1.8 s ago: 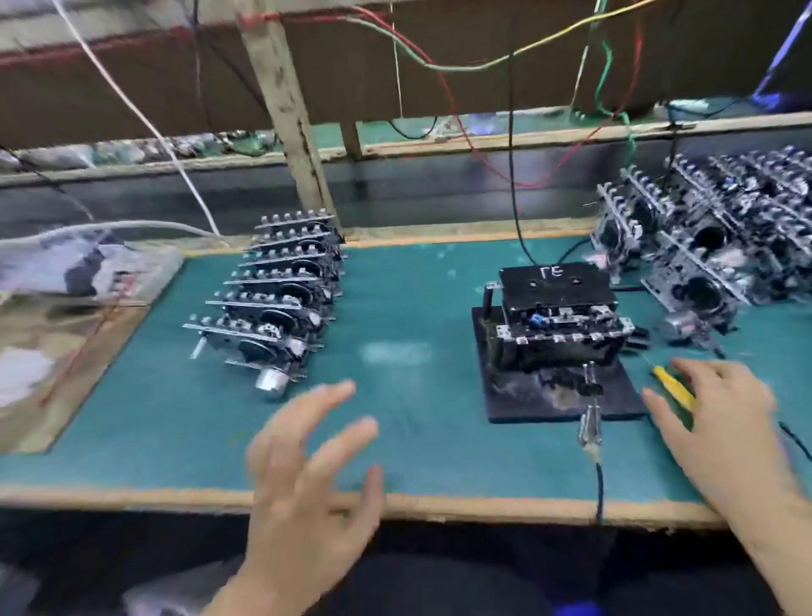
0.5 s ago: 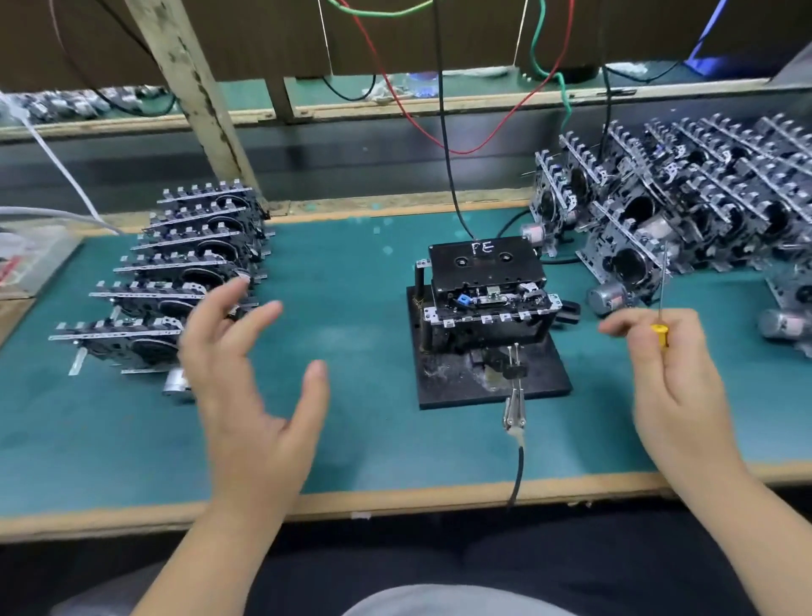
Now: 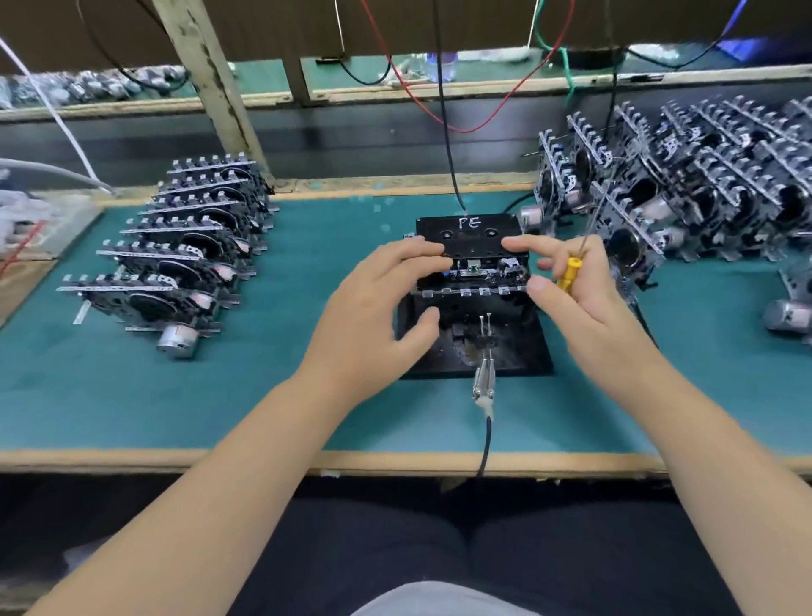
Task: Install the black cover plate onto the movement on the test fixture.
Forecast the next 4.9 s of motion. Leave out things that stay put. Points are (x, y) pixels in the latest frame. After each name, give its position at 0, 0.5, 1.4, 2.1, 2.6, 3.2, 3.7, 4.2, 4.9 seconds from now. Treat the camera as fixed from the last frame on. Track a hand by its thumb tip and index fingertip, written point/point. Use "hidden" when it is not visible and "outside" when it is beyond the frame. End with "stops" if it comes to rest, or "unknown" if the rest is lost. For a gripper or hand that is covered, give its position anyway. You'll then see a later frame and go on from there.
yellow-handled screwdriver: (574, 265) (574, 267) (568, 273) (570, 282) (574, 279) (579, 276) (583, 260) (559, 234) (587, 166)
black cassette-shaped cover plate: (472, 238) (473, 236) (470, 236) (471, 243) (471, 246) (472, 248) (472, 244) (473, 243) (384, 157)
metal probe clip with black cable: (483, 380) (483, 380) (487, 352) (483, 331) (484, 330) (484, 329) (486, 390) stops
left hand: (428, 308)/(444, 266) (428, 318)/(445, 265) (493, 331)/(455, 251) (487, 331)/(470, 266) unknown
right hand: (535, 281)/(555, 279) (524, 293)/(557, 279) (531, 325)/(546, 277) (520, 315)/(540, 280) unknown

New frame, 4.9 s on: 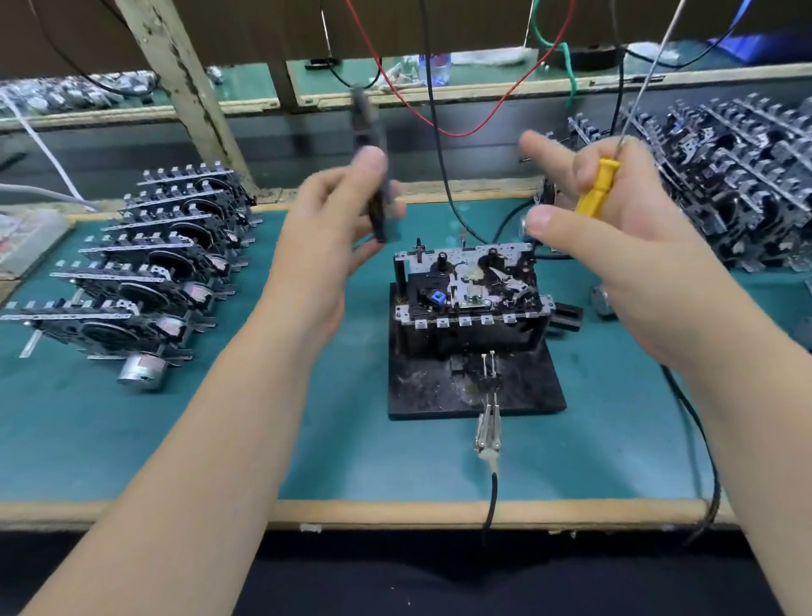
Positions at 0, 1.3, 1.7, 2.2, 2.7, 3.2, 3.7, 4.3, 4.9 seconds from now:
yellow-handled screwdriver: (605, 173) (564, 239) (565, 241) (568, 240) (561, 241) (589, 170) (558, 219) (563, 235) (567, 240)
black cassette-shaped cover plate: (370, 165) (470, 259) (467, 258) (467, 258) (472, 260) (421, 166) (463, 256) stops
left hand: (387, 160)/(385, 181) (440, 325)/(469, 202) (443, 345)/(455, 277) (474, 385)/(465, 277) (462, 339)/(462, 279) (457, 182)/(406, 105) (442, 258)/(457, 238) (444, 327)/(464, 208) (441, 320)/(460, 273)
right hand: (530, 219)/(574, 193) (507, 247)/(537, 244) (506, 244)/(536, 242) (505, 244)/(541, 237) (498, 325)/(547, 260) (500, 228)/(554, 185) (483, 256)/(544, 237) (505, 250)/(546, 244) (505, 248)/(546, 246)

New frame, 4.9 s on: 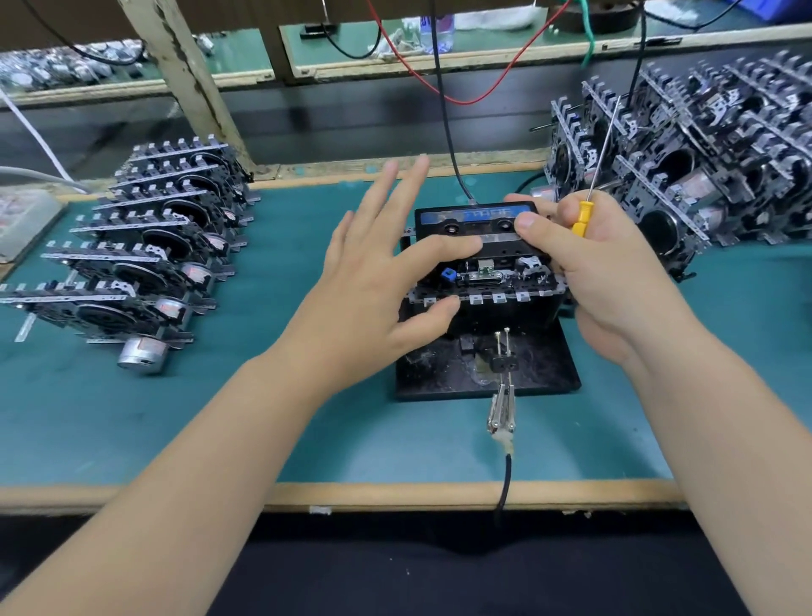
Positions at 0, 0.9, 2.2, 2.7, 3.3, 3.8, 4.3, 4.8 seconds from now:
yellow-handled screwdriver: (585, 211) (605, 210) (620, 247) (633, 242) (593, 216) (647, 204) (618, 257) (633, 159)
metal probe clip with black cable: (502, 410) (502, 410) (500, 332) (499, 336) (496, 342) stops
left hand: (451, 297)/(470, 248) (448, 337)/(455, 215) (491, 336)/(488, 261) (486, 290)/(460, 222) (508, 327)/(490, 244) (492, 332)/(489, 257) (497, 332)/(487, 257) (504, 326)/(489, 253)
right hand: (518, 221)/(563, 217) (545, 240)/(586, 219) (558, 272)/(591, 256) (524, 253)/(509, 241) (572, 246)/(577, 188) (604, 208)/(583, 195) (564, 252)/(572, 255) (657, 137)/(581, 141)

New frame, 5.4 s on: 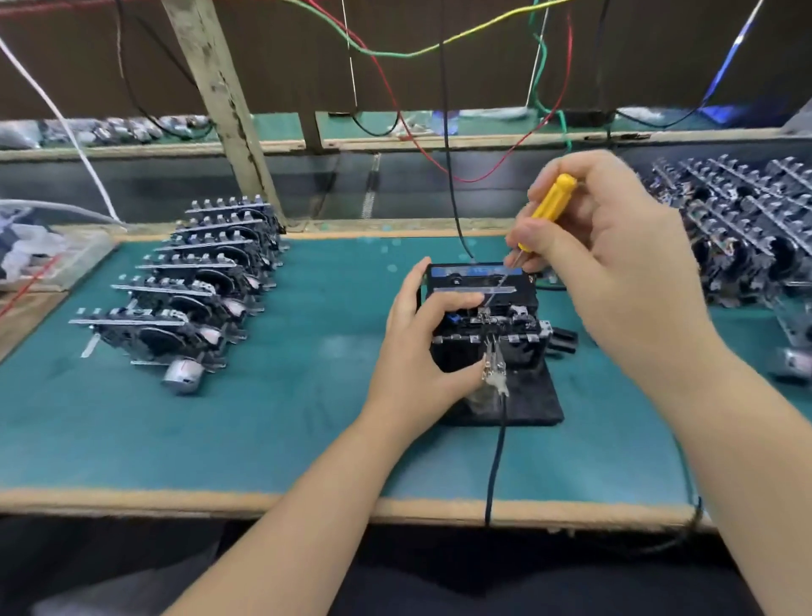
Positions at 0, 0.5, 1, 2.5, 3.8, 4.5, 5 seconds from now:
yellow-handled screwdriver: (539, 224) (526, 234) (524, 230) (496, 229) (564, 296) (562, 306) (567, 302)
left hand: (490, 364)/(486, 304) (492, 363)/(488, 301) (490, 365)/(487, 302) (490, 363)/(483, 304) (493, 331)/(481, 281) (500, 379)/(492, 308) (506, 379)/(489, 304)
right hand: (520, 223)/(531, 197) (509, 233)/(521, 218) (504, 230)/(521, 217) (488, 225)/(476, 196) (522, 300)/(517, 299) (513, 351)/(524, 288) (516, 346)/(536, 297)

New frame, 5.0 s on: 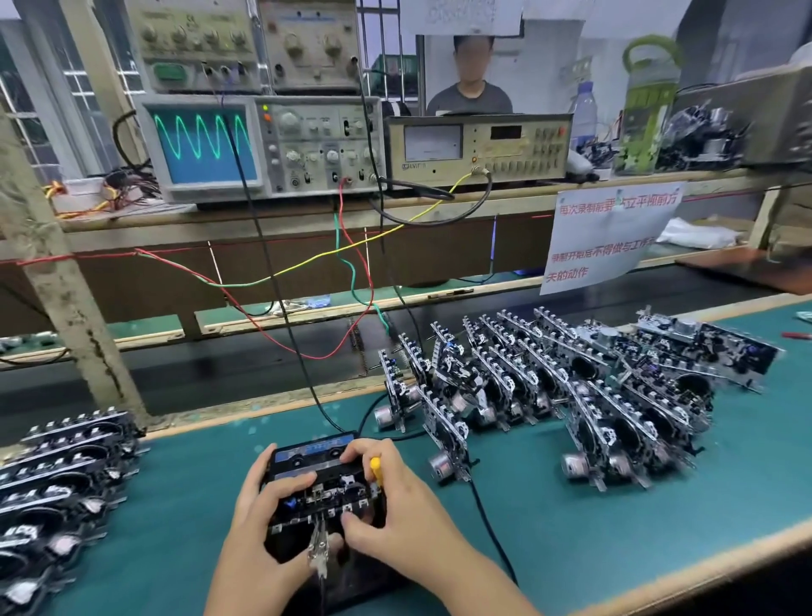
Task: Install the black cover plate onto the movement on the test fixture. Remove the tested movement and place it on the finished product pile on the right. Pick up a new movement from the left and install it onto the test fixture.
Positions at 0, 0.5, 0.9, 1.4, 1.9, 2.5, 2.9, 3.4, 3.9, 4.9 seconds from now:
yellow-handled screwdriver: (376, 466) (374, 466) (379, 474) (348, 486) (376, 419) (598, 445) (591, 432) (432, 456) (187, 544) (255, 501)
black cassette-shaped cover plate: (316, 462) (319, 460) (323, 457) (204, 518) (194, 534) (182, 554) stops
metal cassette movement: (322, 503) (322, 503) (322, 503) (314, 492) (323, 448) (558, 446) (557, 426) hidden hidden hidden
metal cassette movement: (23, 584) (23, 584) (23, 584) (23, 584) (23, 584) (23, 584) (23, 584) (23, 584) outside (202, 518)
metal probe clip with black cable: (320, 546) outside stops
left hand: (349, 550)/(321, 480) (321, 494)/(322, 478) (335, 478)/(328, 428) (229, 514)/(200, 518) (255, 500)/(260, 451) (572, 443)/(561, 426) (563, 433)/(553, 425) (426, 474)/(429, 442) (59, 570)/outside (298, 524)/(206, 437)
right hand: (342, 517)/(347, 469) (339, 510)/(345, 450) (348, 519)/(359, 468) (349, 512)/(334, 481) (331, 456)/(363, 433) (549, 471)/(581, 452) (567, 460)/(576, 421) (393, 478)/(395, 448) (132, 590)/(177, 550) (186, 586)/(254, 486)

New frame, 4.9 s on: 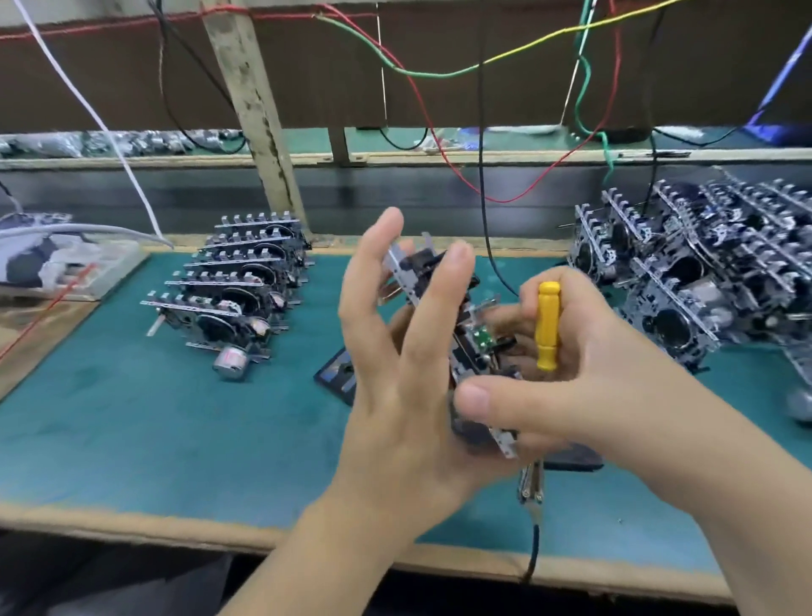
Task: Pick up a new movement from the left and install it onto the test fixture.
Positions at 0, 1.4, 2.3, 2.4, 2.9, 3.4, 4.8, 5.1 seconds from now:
yellow-handled screwdriver: (547, 345) (600, 299) (611, 315) (611, 316) (612, 319) (614, 319) (630, 343) (643, 342)
black cassette-shaped cover plate: (337, 375) (373, 356) (519, 317) (519, 317) (519, 318) (517, 312) (534, 309) (548, 304)
metal cassette movement: (454, 345) (512, 344) (516, 358) stops
metal probe clip with black cable: (532, 485) (532, 485) (532, 485) (532, 485) (532, 485) (527, 411) (519, 410) (541, 404)
left hand: (562, 387)/(464, 244) (391, 396)/(365, 318) (495, 378)/(517, 328) (481, 376)/(517, 323) (522, 446)/(521, 336) (523, 406)/(525, 336) (535, 396)/(513, 325) (555, 390)/(526, 321)
right hand: (482, 428)/(514, 325) (576, 392)/(599, 319) (544, 309)/(579, 300) (545, 307)/(581, 297) (549, 307)/(582, 300) (554, 302)/(583, 295) (567, 338)/(602, 327) (578, 337)/(618, 325)

